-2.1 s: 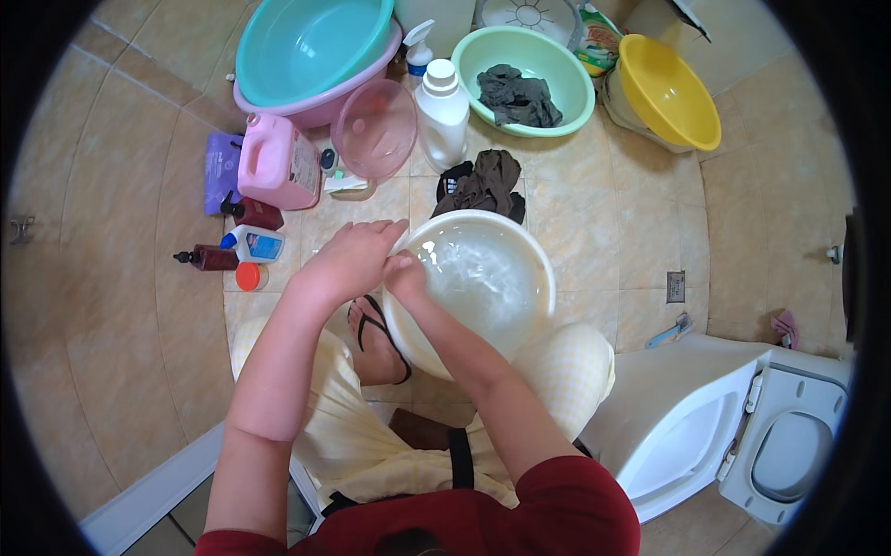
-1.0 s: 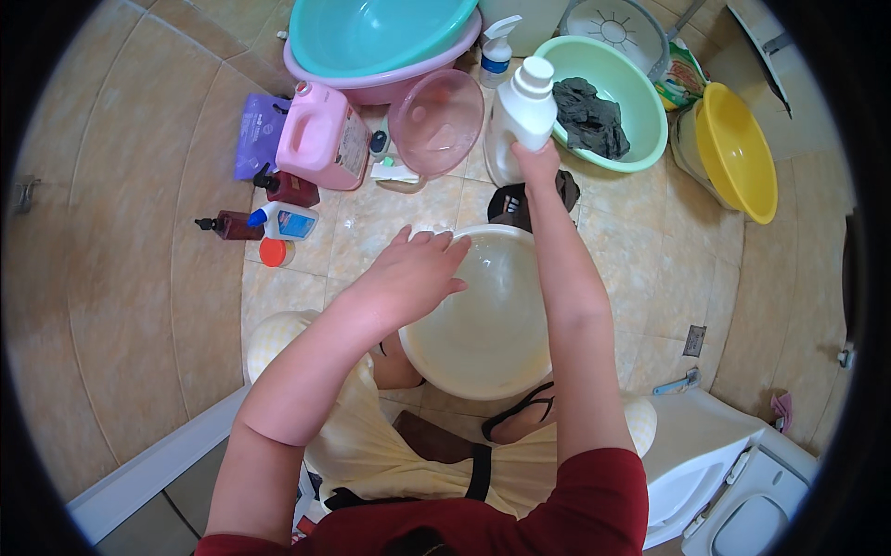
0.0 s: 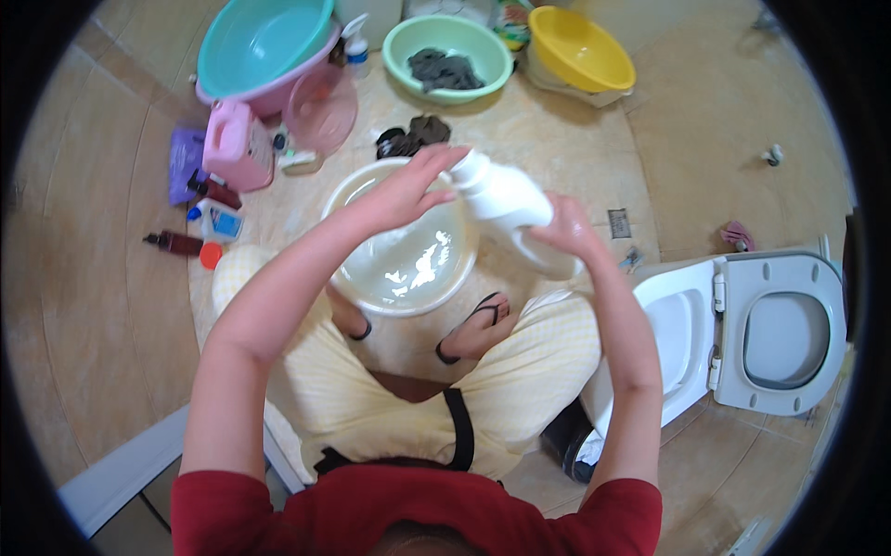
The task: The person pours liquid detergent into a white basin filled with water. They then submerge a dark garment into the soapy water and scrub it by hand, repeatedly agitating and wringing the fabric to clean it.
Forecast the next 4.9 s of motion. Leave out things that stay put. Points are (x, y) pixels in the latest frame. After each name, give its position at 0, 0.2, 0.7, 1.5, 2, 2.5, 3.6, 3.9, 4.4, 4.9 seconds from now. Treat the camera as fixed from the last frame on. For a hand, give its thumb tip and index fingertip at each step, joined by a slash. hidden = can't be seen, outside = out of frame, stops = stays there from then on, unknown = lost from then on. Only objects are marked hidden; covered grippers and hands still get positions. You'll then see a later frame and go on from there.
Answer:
white detergent bottle: (518, 213) (513, 233) (488, 234) (479, 244) stops
white bottle cap: (466, 167) (472, 208) (425, 212) (360, 192) (344, 196) (342, 200) (347, 203) (349, 203) (353, 204) (360, 208)
left hand: (450, 198)/(467, 152) (452, 205)/(456, 174) (441, 194)/(432, 171) (370, 157)/(359, 165) (359, 157)/(352, 160) (362, 161)/(349, 165) (368, 162)/(351, 165) (370, 163)/(353, 165) (375, 162)/(355, 167) (383, 163)/(364, 171)
right hand: (526, 230)/(530, 208) (512, 247)/(514, 223) (511, 239)/(511, 218) (508, 245)/(507, 228) stops

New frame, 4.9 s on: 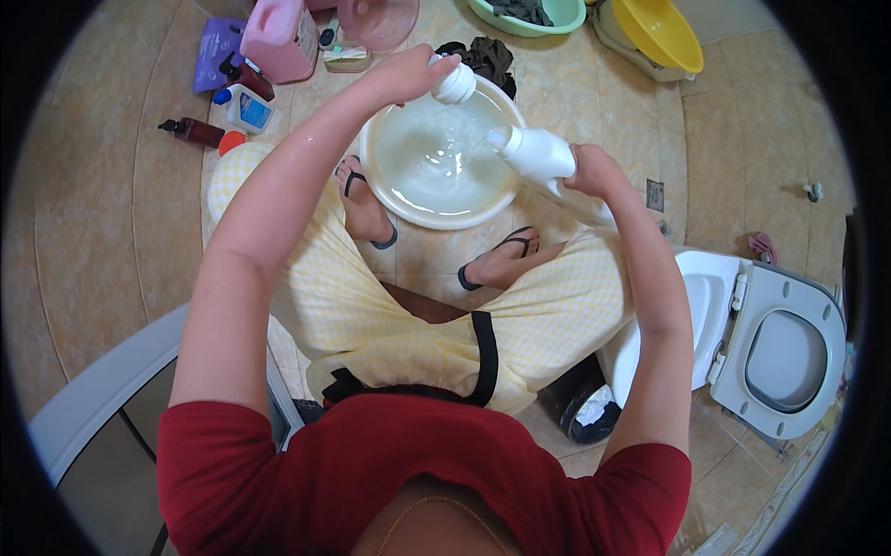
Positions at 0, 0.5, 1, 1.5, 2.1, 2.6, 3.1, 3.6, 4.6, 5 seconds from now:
white detergent bottle: (550, 164) (568, 150) (564, 149) (556, 148) (546, 150) (491, 85) (303, 49) (307, 78) stops
white bottle cap: (454, 83) (525, 85) (553, 84) (536, 91) (499, 86) (409, 27) (240, 40) (271, 53) stops
yellow plastic basin: (657, 31) (657, 31) (657, 31) (657, 31) (657, 31) (657, 31) (657, 31) (657, 31) (656, 26) (633, 66)
left hand: (460, 61)/(430, 68) (513, 82)/(490, 81) (527, 90)/(498, 81) (508, 113)/(505, 81) (509, 117)/(492, 102) (355, 22)/(349, 20) (202, 88)/(203, 92) (224, 56)/(227, 60) (374, 53)/(366, 58) (391, 71)/(382, 67)
right hand: (566, 177)/(566, 164) (580, 167)/(583, 149) (576, 165)/(580, 149) (568, 165)/(573, 149) (565, 168)/(567, 148) (523, 99)/(523, 76) (343, 57)/(340, 38) (323, 89)/(323, 75) (651, 41)/(650, 44) (639, 115)/(657, 129)

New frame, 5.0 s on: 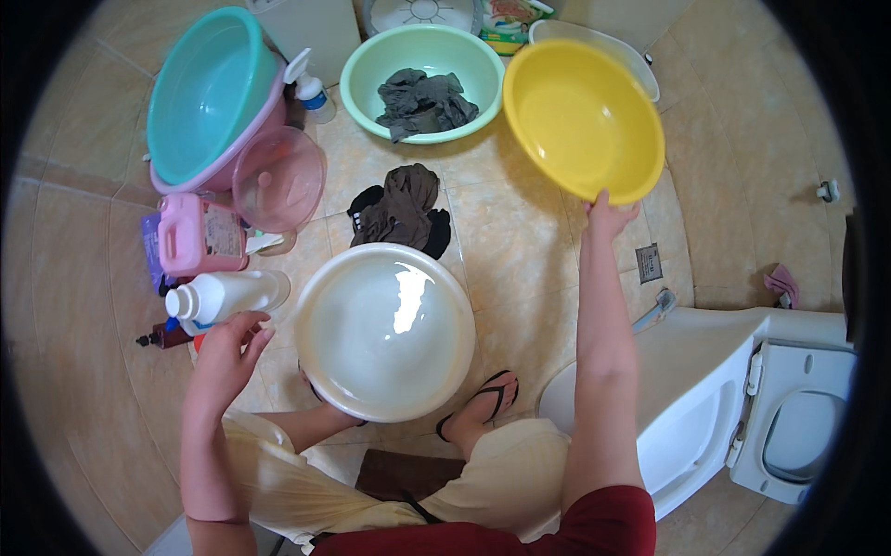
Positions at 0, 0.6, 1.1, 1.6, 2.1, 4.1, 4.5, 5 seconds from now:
yellow plastic basin: (583, 121) (542, 189) (552, 196) stops
dark brown garment: (402, 206) (402, 206) (402, 206) (379, 179) (379, 216) stops
black garment: (437, 232) (437, 232) (437, 232) (437, 232) (441, 226) (385, 352) (373, 357) (360, 350)
left hand: (269, 333)/(264, 320) (278, 360)/(274, 346) (359, 284)/(362, 276) (386, 350)/(391, 336) (390, 351)/(394, 340) (383, 337)/(387, 314) (375, 313)/(363, 330) (342, 313)/(351, 325)
right hand: (603, 192)/(630, 196) (535, 260)/(530, 262) (420, 232)/(422, 212) (407, 149)/(429, 129) (439, 235)/(458, 213) (404, 353)/(400, 318) (399, 357)/(402, 330) (400, 348)/(405, 331)

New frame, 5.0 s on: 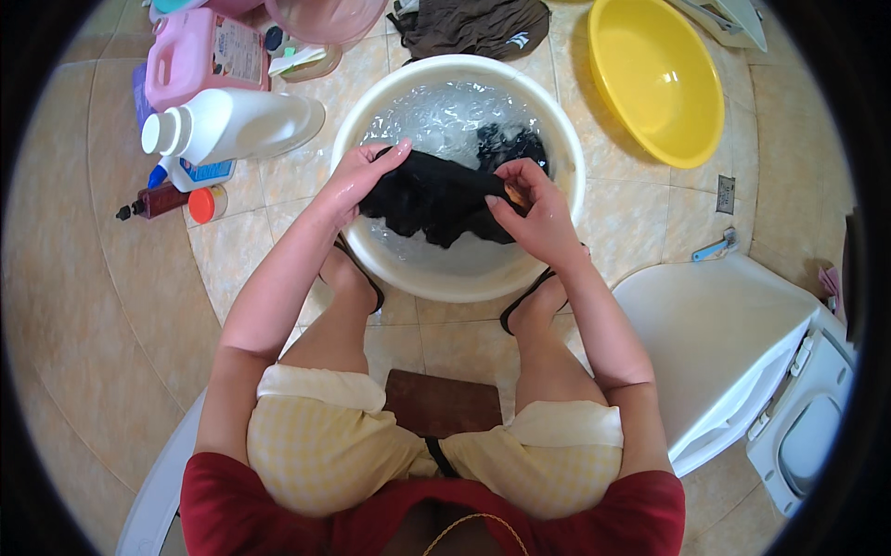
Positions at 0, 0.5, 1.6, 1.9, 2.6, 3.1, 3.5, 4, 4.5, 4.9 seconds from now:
black garment: (439, 195) (453, 183) (468, 199) (448, 182) (440, 209) (444, 215) (458, 197) (454, 180) (458, 195) (448, 211)
left hand: (409, 144)/(415, 163) (442, 190)/(460, 154) (452, 173)/(453, 164) (406, 149)/(415, 132) (433, 118)/(453, 135) (437, 129)/(457, 142) (444, 164)/(443, 176) (391, 132)/(402, 131) (447, 160)/(453, 132) (441, 114)/(466, 129)
right hand: (490, 201)/(499, 179) (483, 202)/(476, 160) (519, 163)/(513, 140) (496, 154)/(507, 133) (444, 154)/(447, 141) (429, 146)/(433, 139) (476, 169)/(483, 169) (508, 158)/(514, 161) (466, 168)/(462, 137) (427, 154)/(436, 145)

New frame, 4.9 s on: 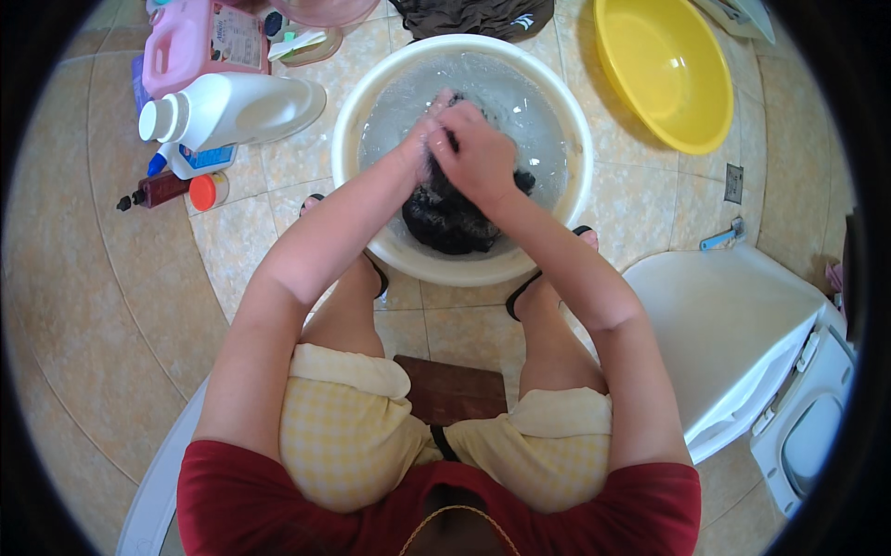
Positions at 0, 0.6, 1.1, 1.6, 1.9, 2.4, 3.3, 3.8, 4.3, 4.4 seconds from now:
black garment: (452, 192) (464, 171) (463, 185) (450, 194) (461, 171) (462, 189) (462, 165) (458, 186) (450, 202) (453, 199)
left hand: (445, 95)/(470, 111) (424, 103)/(436, 107) (447, 127)/(440, 112) (440, 93)/(462, 111) (420, 110)/(427, 109) (457, 151)/(461, 122) (419, 113)/(433, 117) (452, 130)/(449, 109) (442, 110)/(464, 124) (441, 111)/(459, 126)
right hand: (430, 134)/(439, 125) (493, 101)/(500, 106) (466, 144)/(474, 125) (410, 137)/(428, 129) (480, 104)/(493, 101) (474, 154)/(477, 128) (499, 82)/(502, 83) (476, 136)/(488, 114) (426, 126)/(437, 124) (446, 106)/(455, 107)

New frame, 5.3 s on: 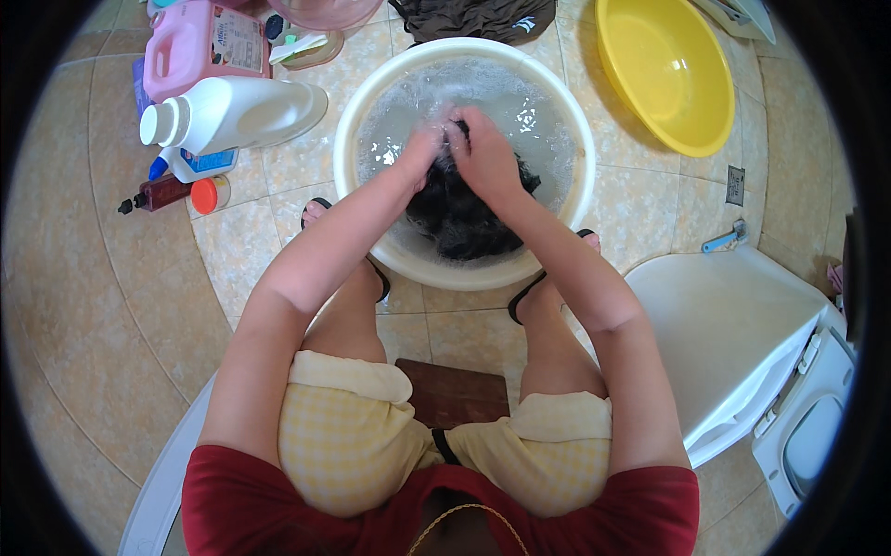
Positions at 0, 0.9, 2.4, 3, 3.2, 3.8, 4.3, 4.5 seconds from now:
black garment: (462, 202) (466, 168) (464, 180) (454, 197) (451, 204) (461, 177) (456, 207) (456, 202)
left hand: (452, 113)/(459, 116) (436, 122)/(427, 132) (444, 105)/(460, 121) (435, 97)/(470, 119) (434, 99)/(470, 120) (445, 129)/(443, 114) (446, 104)/(471, 113) (449, 108)/(465, 119)
right hand: (451, 133)/(459, 122) (480, 127)/(488, 131) (451, 95)/(466, 96) (423, 143)/(431, 139) (398, 153)/(411, 152) (471, 135)/(485, 114) (400, 155)/(411, 151) (421, 121)/(433, 122)

